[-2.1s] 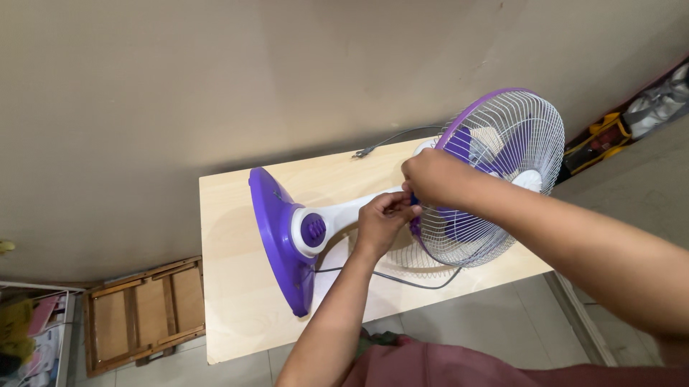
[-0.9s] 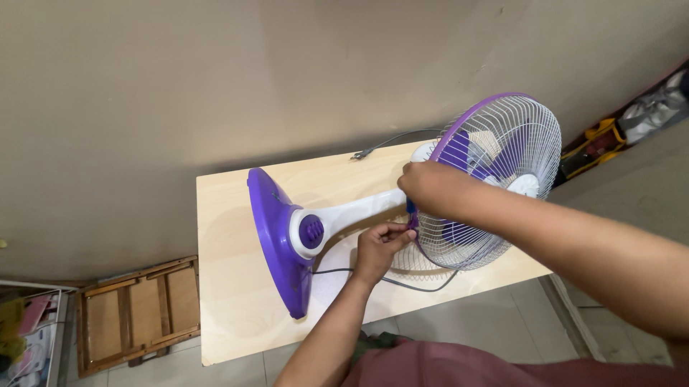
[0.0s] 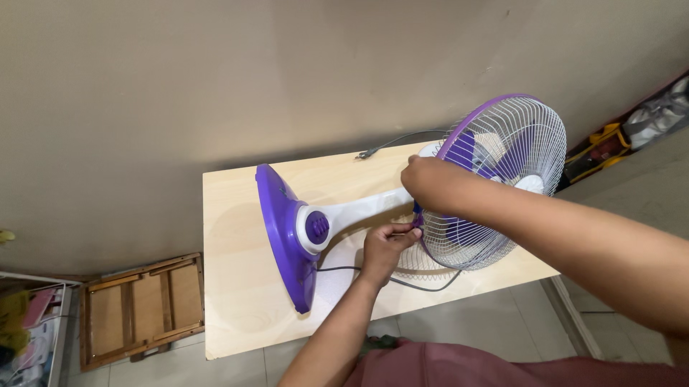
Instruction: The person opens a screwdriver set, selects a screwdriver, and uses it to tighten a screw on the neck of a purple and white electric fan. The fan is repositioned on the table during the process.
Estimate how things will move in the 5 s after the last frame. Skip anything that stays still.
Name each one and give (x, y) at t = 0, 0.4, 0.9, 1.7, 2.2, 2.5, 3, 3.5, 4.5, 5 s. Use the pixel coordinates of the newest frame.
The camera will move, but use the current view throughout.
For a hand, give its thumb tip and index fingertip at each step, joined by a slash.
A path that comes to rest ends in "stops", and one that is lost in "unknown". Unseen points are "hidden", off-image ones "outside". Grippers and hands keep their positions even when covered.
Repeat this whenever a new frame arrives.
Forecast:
left hand: (417, 234)/(415, 228) (393, 223)/(407, 225) (390, 223)/(403, 224) (410, 234)/(415, 237) stops
right hand: (424, 189)/(421, 186) (415, 193)/(415, 193) (416, 188)/(419, 184) (411, 192)/(402, 186) (424, 188)/(418, 186) (420, 199)/(410, 197) (417, 201)/(411, 192) (423, 203)/(420, 201) (407, 207)/(418, 201) (416, 205)/(410, 198)

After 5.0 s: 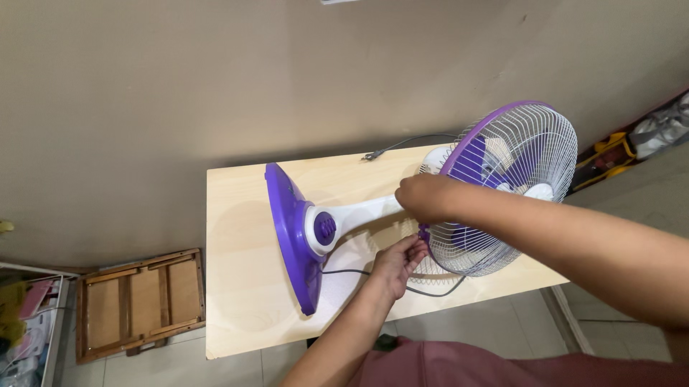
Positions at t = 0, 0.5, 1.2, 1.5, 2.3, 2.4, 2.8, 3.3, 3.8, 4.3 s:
right hand: (421, 209)/(415, 202) (422, 210)/(413, 198) (421, 209)/(414, 200) (413, 204)/(417, 201) (406, 204)/(402, 193) (415, 210)/(401, 190) (418, 206)/(421, 204) (416, 210)/(415, 207) (420, 209)/(417, 205) (425, 216)/(423, 210)

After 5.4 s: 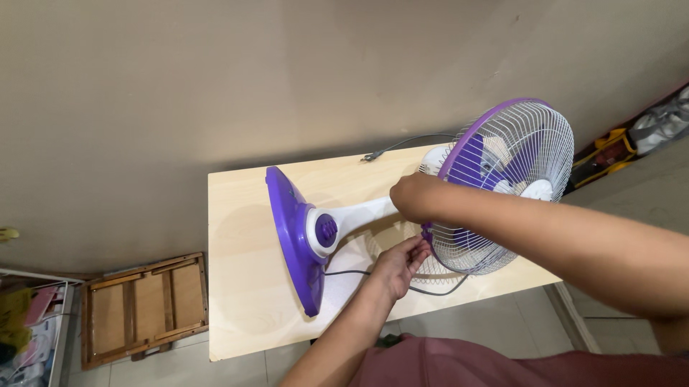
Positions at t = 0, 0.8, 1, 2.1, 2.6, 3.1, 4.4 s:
left hand: (417, 237)/(422, 241) (416, 237)/(421, 240) (416, 237)/(421, 240) (417, 239)/(423, 243) (422, 215)/(423, 204) (425, 216)/(419, 213) (412, 226)/(416, 225)
right hand: (414, 207)/(412, 205) (423, 209)/(421, 203) (423, 210)/(423, 206) (418, 210)/(415, 208) (416, 217)/(402, 198) (404, 194)/(417, 190) (414, 221)/(402, 212)

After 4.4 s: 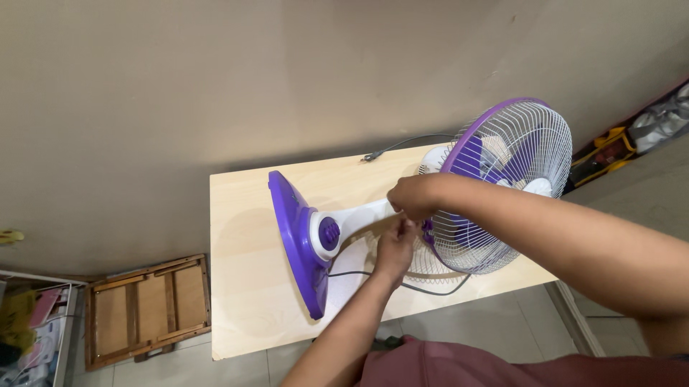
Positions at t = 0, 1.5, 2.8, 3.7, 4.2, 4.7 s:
left hand: (412, 224)/(416, 223) (425, 218)/(415, 211) (419, 238)/(422, 238) stops
right hand: (414, 219)/(402, 210) (413, 208)/(421, 200) (420, 208)/(416, 204) (425, 218)/(420, 211) stops

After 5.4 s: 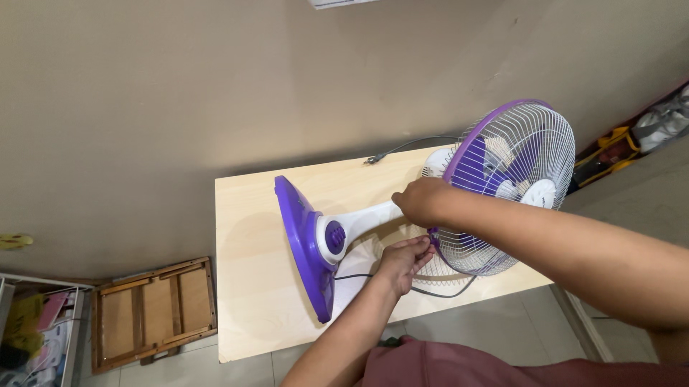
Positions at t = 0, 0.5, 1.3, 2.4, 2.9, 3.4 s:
left hand: (426, 242)/(427, 240) (426, 241)/(428, 240) (424, 241)/(425, 239) (424, 240)/(426, 239) (427, 242)/(428, 240) (429, 220)/(424, 216)
right hand: (414, 210)/(408, 203) (404, 214)/(404, 206) (419, 214)/(419, 205) (408, 210)/(412, 208) (426, 218)/(402, 213) (415, 223)/(417, 205)

